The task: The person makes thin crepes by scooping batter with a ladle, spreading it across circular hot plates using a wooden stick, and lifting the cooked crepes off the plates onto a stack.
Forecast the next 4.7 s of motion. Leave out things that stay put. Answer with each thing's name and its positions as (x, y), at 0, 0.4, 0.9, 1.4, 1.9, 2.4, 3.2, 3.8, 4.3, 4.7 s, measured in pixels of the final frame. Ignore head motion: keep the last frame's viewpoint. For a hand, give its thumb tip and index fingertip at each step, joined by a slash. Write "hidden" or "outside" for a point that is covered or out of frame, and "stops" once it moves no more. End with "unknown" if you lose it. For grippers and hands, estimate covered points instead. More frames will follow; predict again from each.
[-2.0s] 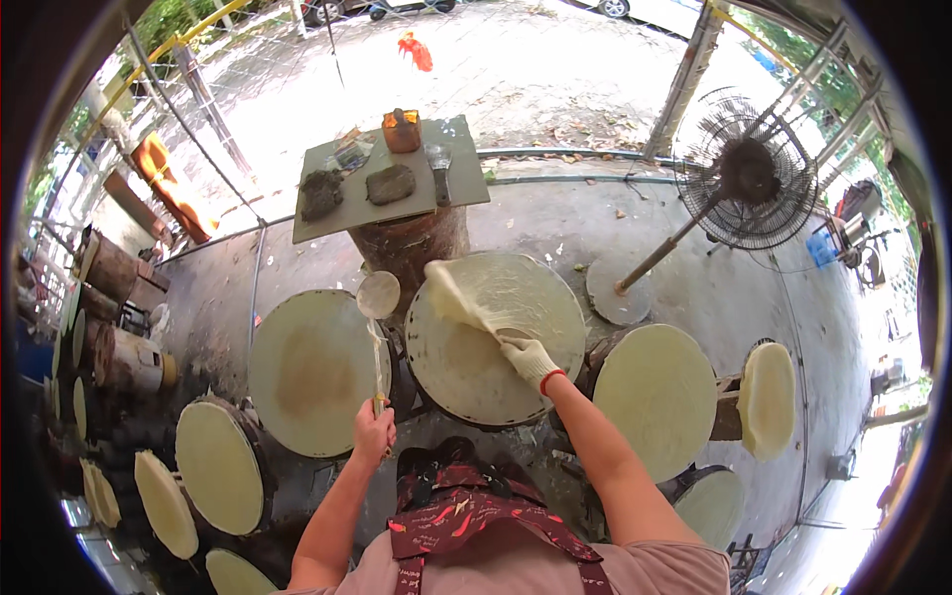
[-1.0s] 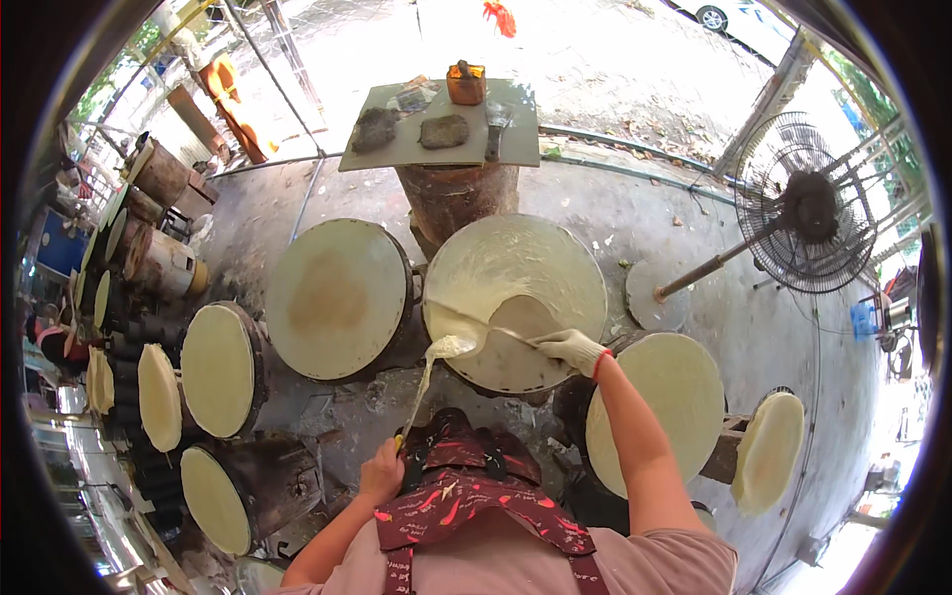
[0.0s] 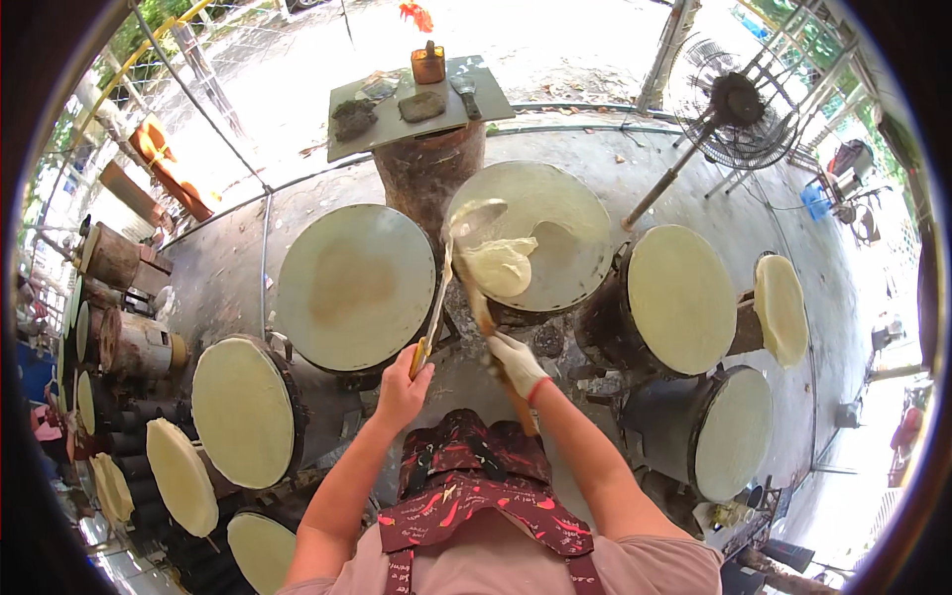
long-handled metal ladle: (443, 286) (314, 336) (337, 396) (469, 393) (468, 378) (468, 366) (522, 369) (518, 298) (504, 321) (370, 281)
flat wooden spreading stick: (488, 330) (472, 326) (547, 333) (580, 314) (569, 327) (600, 304) (571, 270) (563, 318) (538, 303) (499, 286)
left hand: (426, 368)/(420, 347) (336, 419)/(337, 403) (364, 466)/(363, 453) (489, 460)/(487, 446) unknown
right hand: (502, 337)/(496, 335) (482, 329)/(485, 326) (539, 336)/(539, 335) (591, 345)/(586, 342) (595, 354)/(591, 346) (589, 312)/(587, 299) (582, 280)/(576, 274) (577, 334)/(569, 324) (566, 318)/(560, 307) (512, 308)/(508, 294)

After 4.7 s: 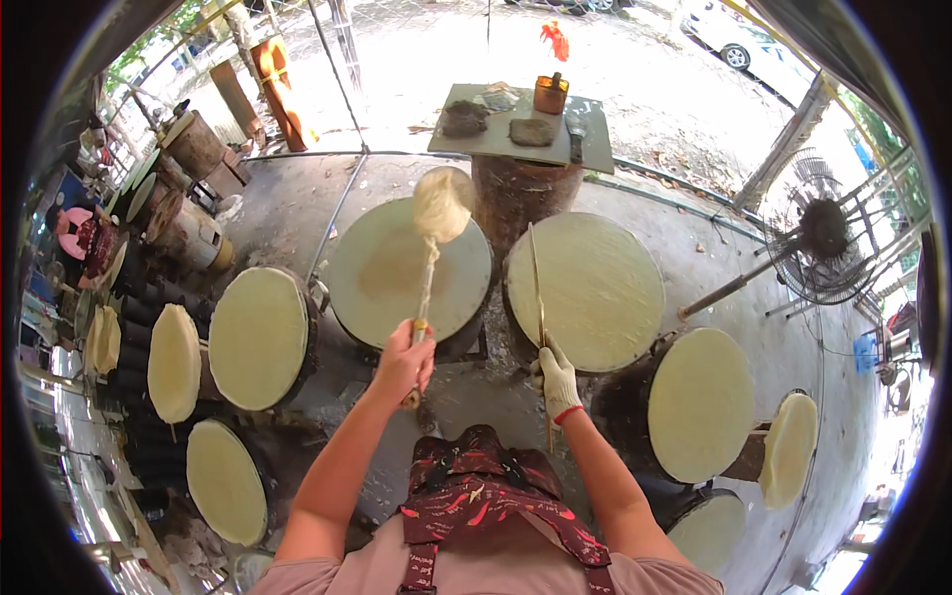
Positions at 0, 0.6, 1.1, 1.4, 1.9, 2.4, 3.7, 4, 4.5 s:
long-handled metal ladle: (427, 277) (400, 242) (365, 240) (348, 255) (311, 285) (269, 304) (271, 395) (257, 417) (238, 453)
flat wooden spreading stick: (541, 327) (461, 287) (450, 283) (449, 273) (408, 270) (425, 243) (441, 265) (446, 349) (356, 380)
left hand: (434, 341)/(434, 338) (377, 280)/(379, 266) (340, 283)/(345, 258) (317, 293)/(328, 270) (299, 330)/(297, 305) (297, 351)/(296, 345) (305, 436)/(304, 427) (281, 460)/(280, 444) (256, 498)/(257, 483)
right hand: (544, 353)/(546, 337) (460, 304)/(464, 299) (446, 292)/(452, 288) (443, 284)/(450, 277) (425, 276)/(427, 272) (440, 258)/(438, 258) (466, 265)/(465, 274) (443, 364)/(439, 363) (356, 389)/(365, 383)

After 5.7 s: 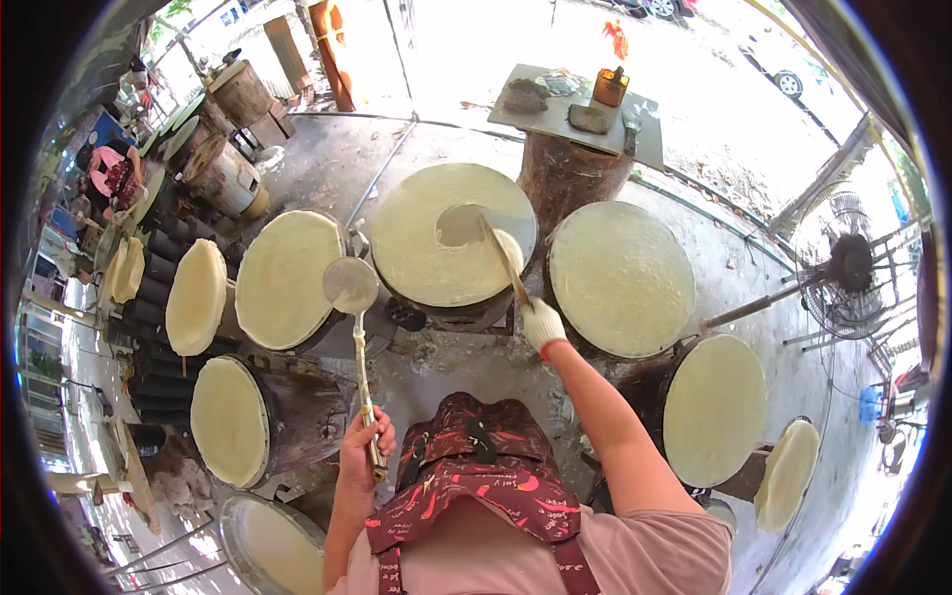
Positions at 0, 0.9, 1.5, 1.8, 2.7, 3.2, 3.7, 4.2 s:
long-handled metal ladle: (361, 361) (355, 342) (391, 340) (395, 326) (368, 324) (247, 479) (224, 535) (216, 493)
flat wooden spreading stick: (518, 286) (514, 287) (504, 243) (494, 240) (446, 318) (314, 365) (216, 363) (313, 241)
thin round pale crepe: (229, 421) (229, 421) (229, 421) (229, 421) (229, 421) (229, 421) (230, 429) (267, 294)
left hand: (371, 422)/(375, 413) (365, 392)/(366, 384) (392, 387)/(397, 384) (401, 363)/(399, 369) (370, 366)/(378, 367) (268, 493)/(270, 499) (240, 544)/(240, 546) (228, 507)/(230, 511)
right hand: (522, 312)/(524, 311) (514, 289)/(516, 282) (510, 260)/(510, 255) (512, 263)/(511, 260) (475, 330)/(469, 320) (321, 385)/(329, 382) (229, 381)/(239, 375) (301, 256)/(311, 256)

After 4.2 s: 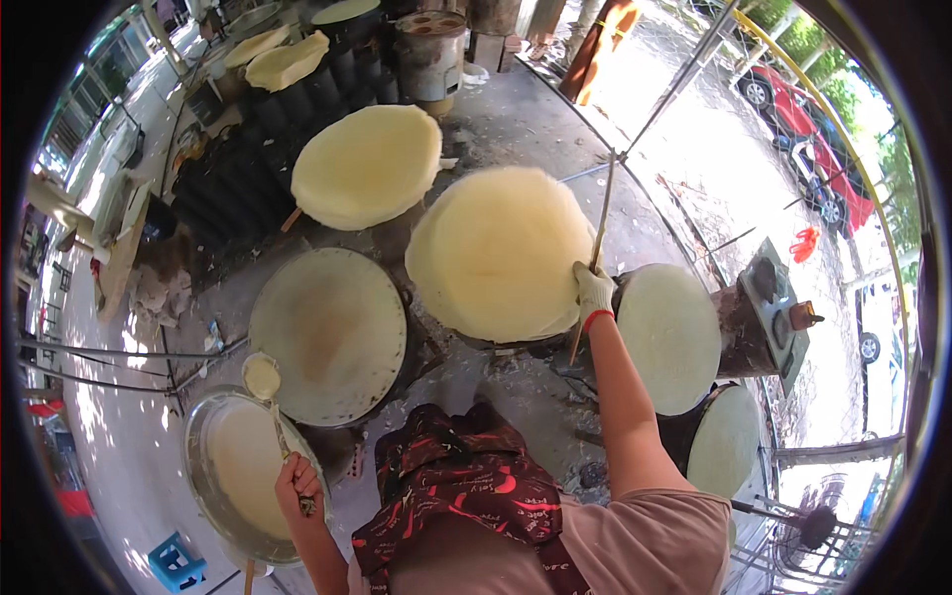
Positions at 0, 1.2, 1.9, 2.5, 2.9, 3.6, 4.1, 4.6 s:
long-handled metal ladle: (280, 428) (264, 472) (261, 482) (280, 533) (280, 497) (162, 534) (378, 453) (563, 269)
flat wooden spreading stick: (595, 260) (373, 64) (340, 221) (285, 461) (277, 457) (190, 491) (472, 415) (611, 334)
thin round pale crepe: (500, 254) (414, 210) (363, 168) stops
left hand: (290, 454)/(292, 463) (279, 494)/(282, 498) (282, 500)/(286, 502) (299, 539)/(301, 540) (300, 512)/(303, 514) (193, 545)/(193, 548) (384, 481)/(370, 496) (546, 326)/(539, 321)
right hand: (575, 263)/(575, 266) (419, 94)/(427, 86) (380, 214)/(381, 210) (295, 446)/(298, 440) (284, 459)/(294, 460) (192, 492)/(188, 488) (505, 440)/(495, 418) (604, 353)/(606, 339)

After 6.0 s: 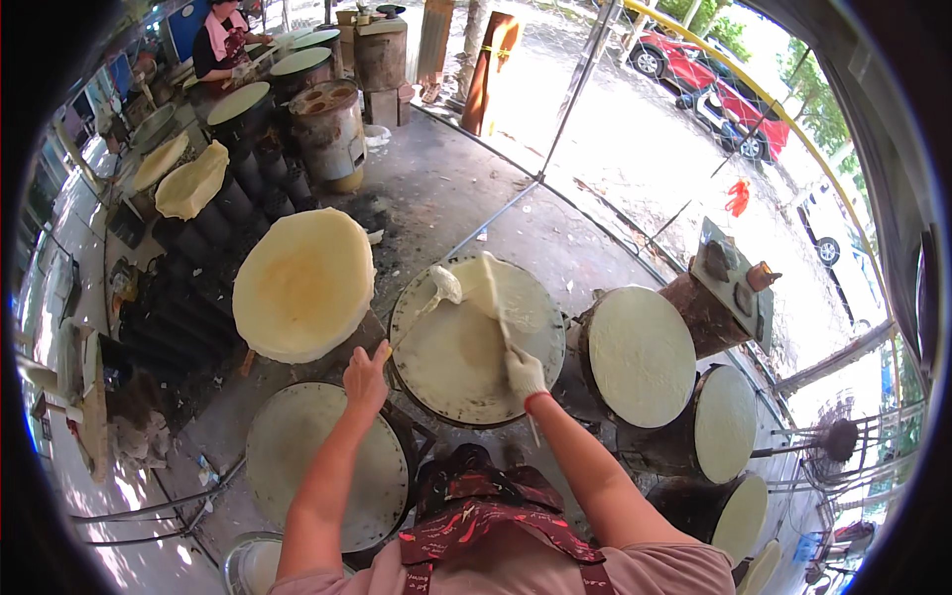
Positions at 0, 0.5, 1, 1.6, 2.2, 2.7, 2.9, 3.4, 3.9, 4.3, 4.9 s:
long-handled metal ladle: (409, 323) (380, 367) (359, 386) (458, 460) (476, 454) (393, 472) (342, 520) (330, 558) (396, 553) (488, 508) (485, 493)
flat wooden spreading stick: (507, 342) (481, 345) (515, 302) (495, 334) (528, 325) (479, 451) (477, 440) (485, 438) (527, 438) (553, 381) (541, 340)
left hand: (374, 370)/(382, 341) (371, 428)/(367, 408) (395, 446)/(393, 448) (479, 513)/(469, 509) (492, 513)/(481, 509) (432, 544)/(430, 536) (389, 576)/(388, 565) outside/(372, 592) (442, 593)/(440, 583) (518, 553)/(515, 541) (504, 539)/(506, 528)
right hand: (518, 353)/(516, 346) (508, 356)/(502, 353) (519, 326)/(513, 327) (513, 328)/(513, 334) (544, 351)/(534, 350) (493, 459)/(484, 448) (472, 454)/(473, 443) (483, 448)/(479, 444) (529, 458)/(523, 454) (565, 403)/(562, 398) (555, 358)/(552, 344)

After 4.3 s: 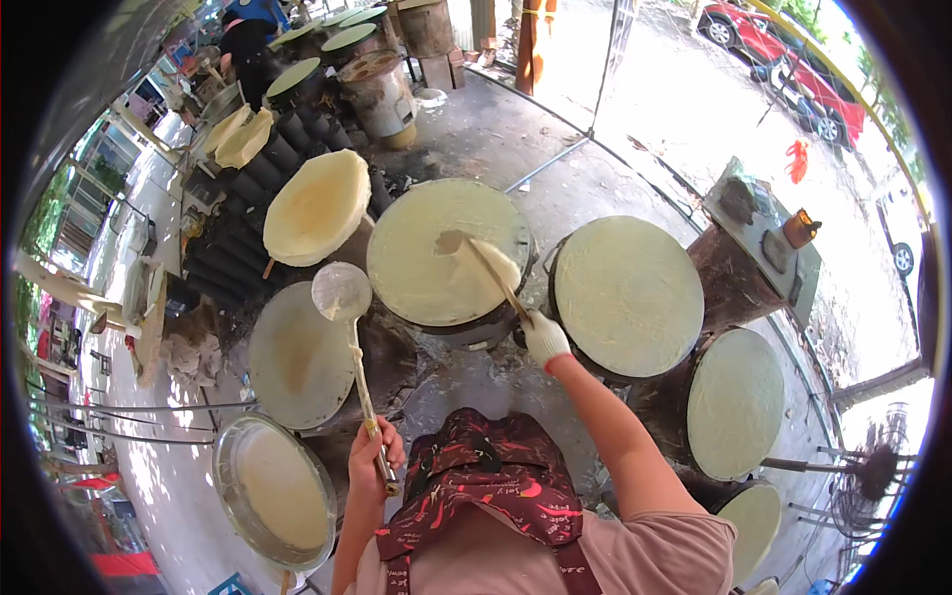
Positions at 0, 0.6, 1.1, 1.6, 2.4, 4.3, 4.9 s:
long-handled metal ladle: (359, 372) (367, 362) (370, 357) (398, 366) (384, 318) (264, 358) (255, 413)
flat wooden spreading stick: (513, 300) (504, 257) (517, 277) (487, 275) (483, 314) (340, 353) (326, 329)
left hand: (375, 432)/(381, 423) (373, 416)/(383, 409) (370, 404)/(375, 400) (400, 403)/(402, 404) (396, 340)/(386, 351) (263, 398)/(256, 376) (254, 455)/(250, 434)
right hand: (522, 325)/(526, 322) (516, 275)/(519, 263) (513, 295)/(514, 286) (499, 284)/(498, 277) (496, 327)/(491, 317) (341, 349)/(346, 342) (327, 347)/(333, 340)

